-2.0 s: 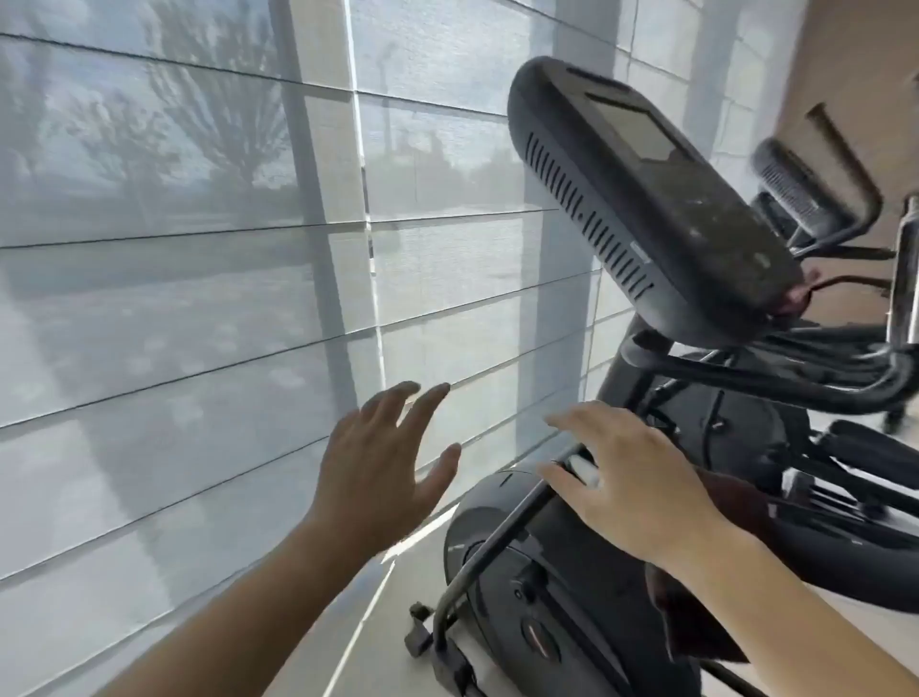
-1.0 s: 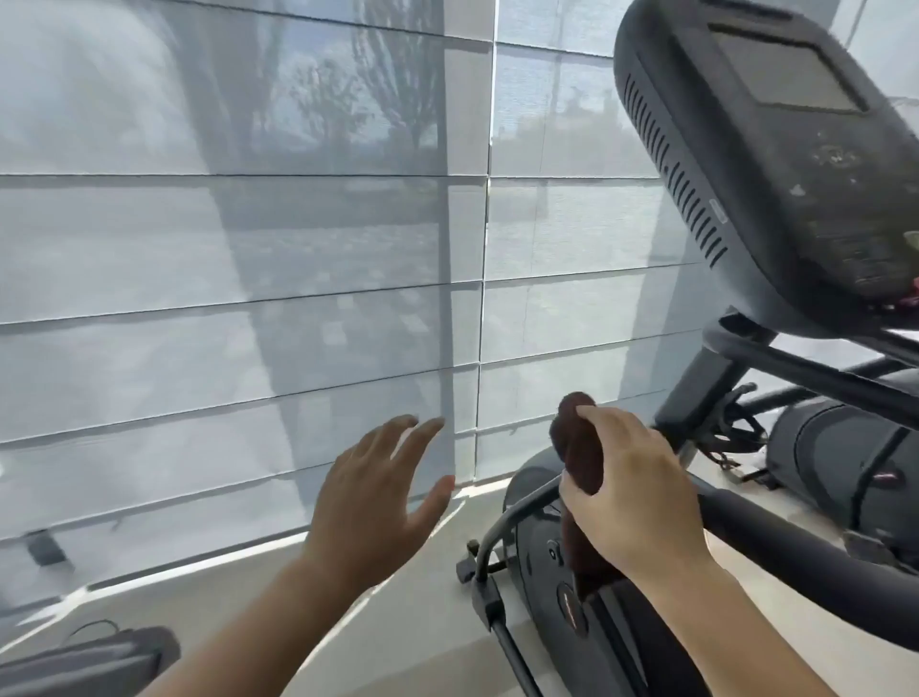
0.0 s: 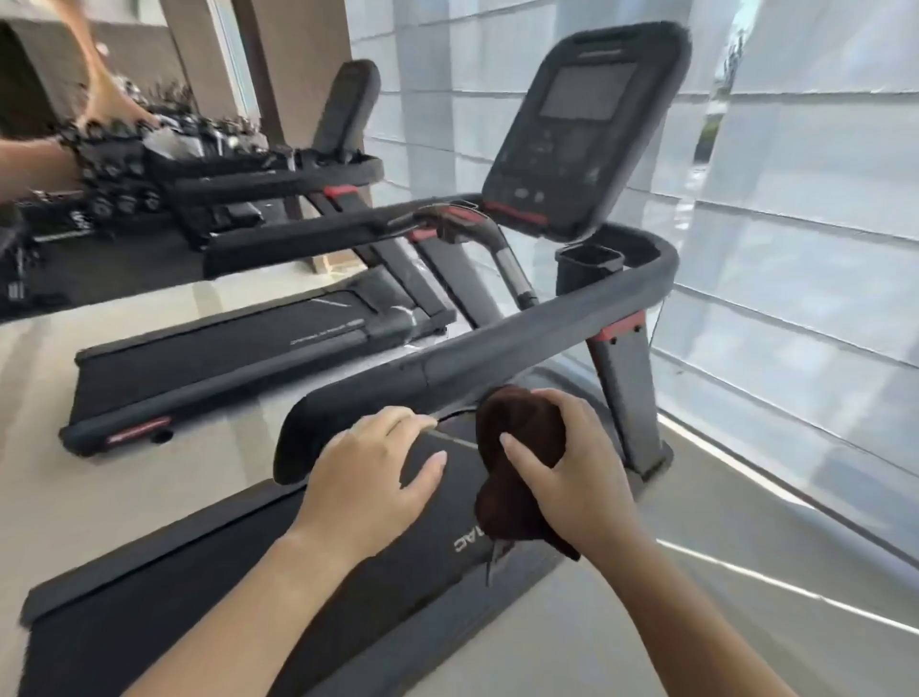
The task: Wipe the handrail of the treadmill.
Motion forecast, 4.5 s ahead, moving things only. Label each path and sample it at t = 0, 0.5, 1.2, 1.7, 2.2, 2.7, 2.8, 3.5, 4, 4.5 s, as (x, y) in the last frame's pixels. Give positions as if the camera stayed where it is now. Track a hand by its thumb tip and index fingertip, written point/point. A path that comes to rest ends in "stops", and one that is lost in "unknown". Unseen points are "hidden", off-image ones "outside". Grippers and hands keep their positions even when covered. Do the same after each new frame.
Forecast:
dark brown towel: (520, 467) (391, 381) (375, 359) (289, 351) (314, 344) (383, 317) (386, 327) (403, 334) (370, 332) (373, 337)
left hand: (442, 453)/(436, 423) (336, 364)/(343, 351) (336, 371)/(361, 368) (268, 301)/(292, 308) (332, 301)/(356, 308) (433, 295)/(459, 300) (457, 305)/(485, 309) (479, 334)/(513, 342) stops
right hand: (501, 439)/(523, 395) (370, 369)/(396, 335) (389, 347)/(412, 320) (338, 343)/(378, 337) (355, 344)/(392, 340) (418, 324)/(454, 324) (424, 331)/(461, 340) (430, 334)/(454, 356) (401, 324)/(447, 365) (390, 337)/(433, 349)

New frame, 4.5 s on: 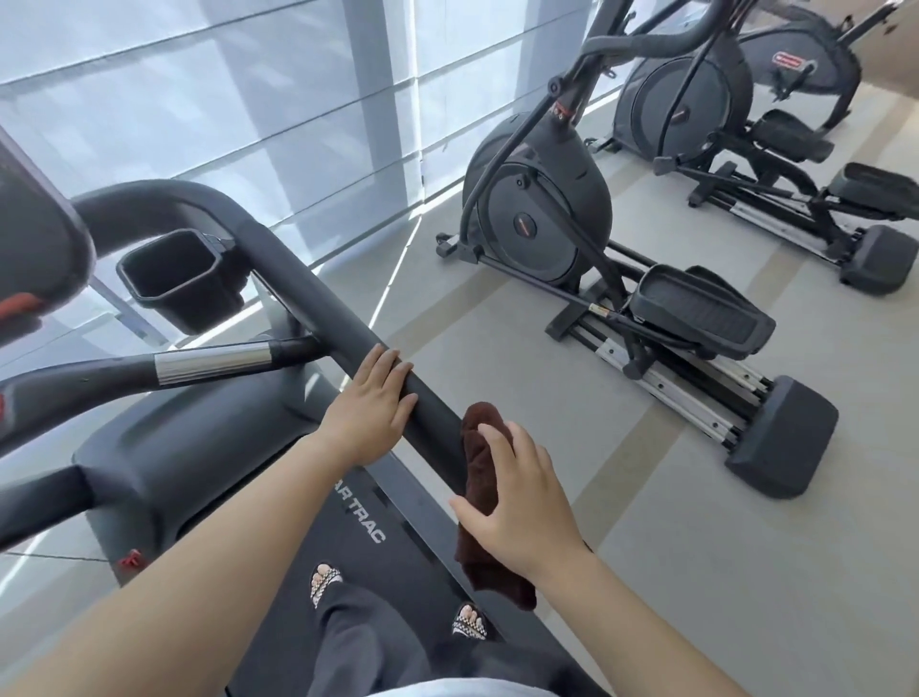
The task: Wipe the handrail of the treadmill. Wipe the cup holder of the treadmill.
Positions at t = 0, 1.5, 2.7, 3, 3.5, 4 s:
dark brown towel: (488, 500) (305, 325) (157, 299) (121, 289) (116, 295) (138, 263)
left hand: (412, 389)/(404, 354) (226, 332)/(233, 339) (95, 314)/(106, 309) (64, 306)/(67, 295) (65, 320)/(27, 283) (63, 320)/(30, 285)
right hand: (448, 495)/(479, 426) (279, 311)/(303, 268) (154, 305)/(135, 274) (107, 297)/(94, 263) (97, 304)/(83, 274) (115, 256)/(99, 232)

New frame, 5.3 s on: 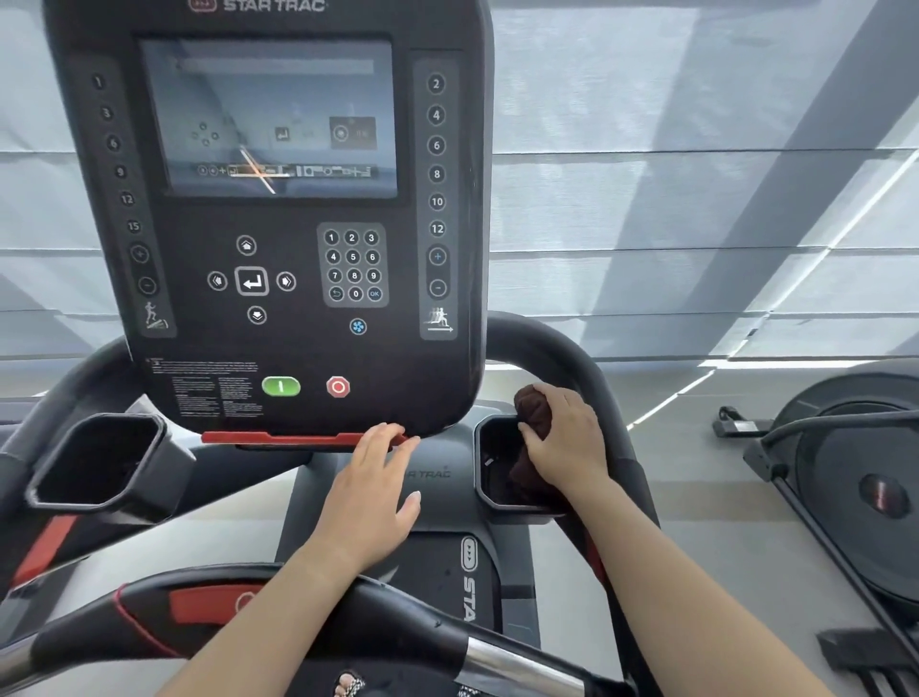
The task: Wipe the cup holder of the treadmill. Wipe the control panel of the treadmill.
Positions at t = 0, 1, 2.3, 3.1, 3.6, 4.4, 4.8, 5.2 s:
dark brown towel: (534, 443) (526, 445) (537, 507) (407, 640) (443, 683) (475, 695) (381, 671) (281, 641)
left hand: (418, 487)/(414, 432) (420, 485)/(414, 431) (416, 488)/(413, 435) (343, 555)/(358, 557) (336, 565)/(310, 600) (366, 573)/(349, 587) (269, 558)/(275, 565) (169, 589)/(185, 562)
right hand: (523, 426)/(532, 387) (521, 433)/(521, 393) (523, 540)/(528, 489) (358, 628)/(382, 556) (409, 692)/(460, 603) outside/(468, 614) (340, 685)/(372, 574) (241, 648)/(264, 569)

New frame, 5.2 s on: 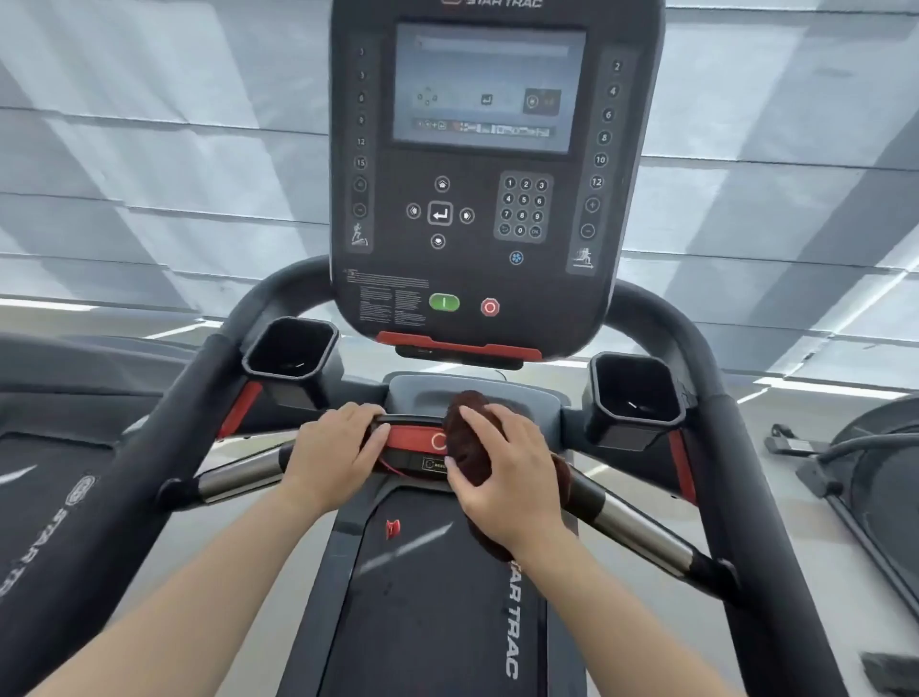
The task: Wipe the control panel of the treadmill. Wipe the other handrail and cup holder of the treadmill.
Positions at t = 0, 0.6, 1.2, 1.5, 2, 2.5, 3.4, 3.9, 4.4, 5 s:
dark brown towel: (477, 460) (410, 452) (255, 469) (250, 467) (217, 475) (224, 477) (253, 351) (264, 348) (275, 309) (279, 329)
left hand: (382, 424)/(381, 415) (315, 448)/(323, 432) (163, 483)/(168, 442) (142, 477)/(135, 432) (142, 478)/(137, 433) (145, 481)/(135, 432) (214, 366)/(201, 337) stops
right hand: (449, 460)/(463, 410) (388, 427)/(394, 391) (202, 473)/(217, 440) (219, 492)/(223, 451) (190, 504)/(194, 463) (192, 490)/(199, 450) (237, 307)/(249, 290) (247, 310)/(257, 298) (261, 288)/(272, 264) (257, 315)/(260, 299)

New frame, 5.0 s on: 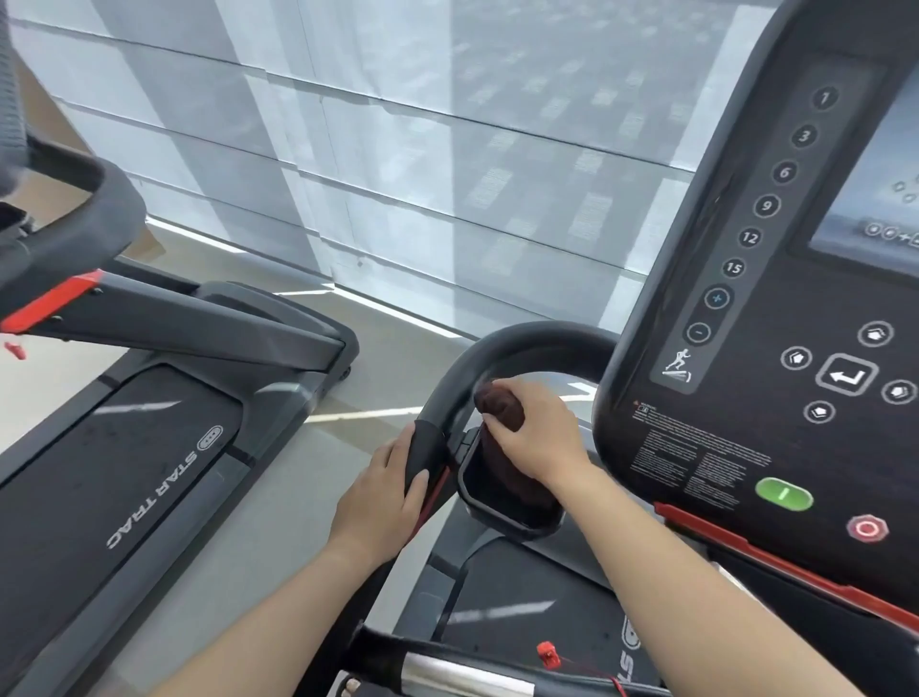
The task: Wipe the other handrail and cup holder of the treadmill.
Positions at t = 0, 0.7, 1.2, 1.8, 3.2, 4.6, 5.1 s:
dark brown towel: (508, 438) (486, 487) (545, 492) (539, 519) (384, 519) (312, 634) outside
left hand: (421, 467)/(410, 421) (422, 467)/(411, 422) (422, 467)/(410, 421) (422, 470)/(409, 422) (354, 605)/(336, 545) outside outside
right hand: (486, 414)/(489, 387) (456, 510)/(471, 442) (533, 516)/(541, 466) (518, 509)/(515, 467) (356, 529)/(352, 481) (274, 633)/(279, 579) outside

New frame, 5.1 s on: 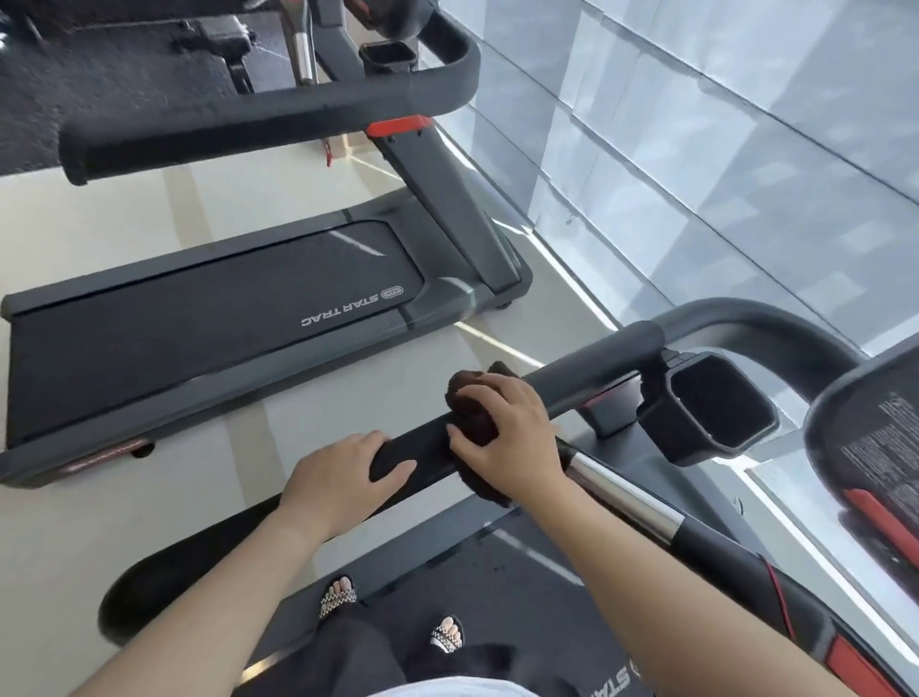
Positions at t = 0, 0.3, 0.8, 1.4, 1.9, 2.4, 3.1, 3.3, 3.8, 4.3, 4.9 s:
dark brown towel: (481, 428) (472, 433) (369, 478) (255, 537) (318, 510) (395, 461) (127, 570) (87, 610) (123, 613) (129, 612) (62, 620)
left hand: (410, 458)/(399, 446) (410, 458)/(394, 456) (298, 488)/(309, 482) (222, 523)/(243, 527) (251, 501)/(269, 507) (276, 498)/(291, 507) (100, 525)/(125, 529) (83, 539)/(107, 545) (178, 496)/(214, 490) (265, 508)/(299, 515) (223, 537)/(264, 553)
right hand: (450, 424)/(460, 393) (445, 437)/(456, 396) (332, 482)/(348, 445) (230, 526)/(250, 492) (293, 497)/(313, 468) (375, 442)/(390, 418) (103, 558)/(128, 531) (59, 602)/(98, 573) (124, 581)/(178, 563) (151, 560)/(187, 549) (84, 594)/(86, 625)

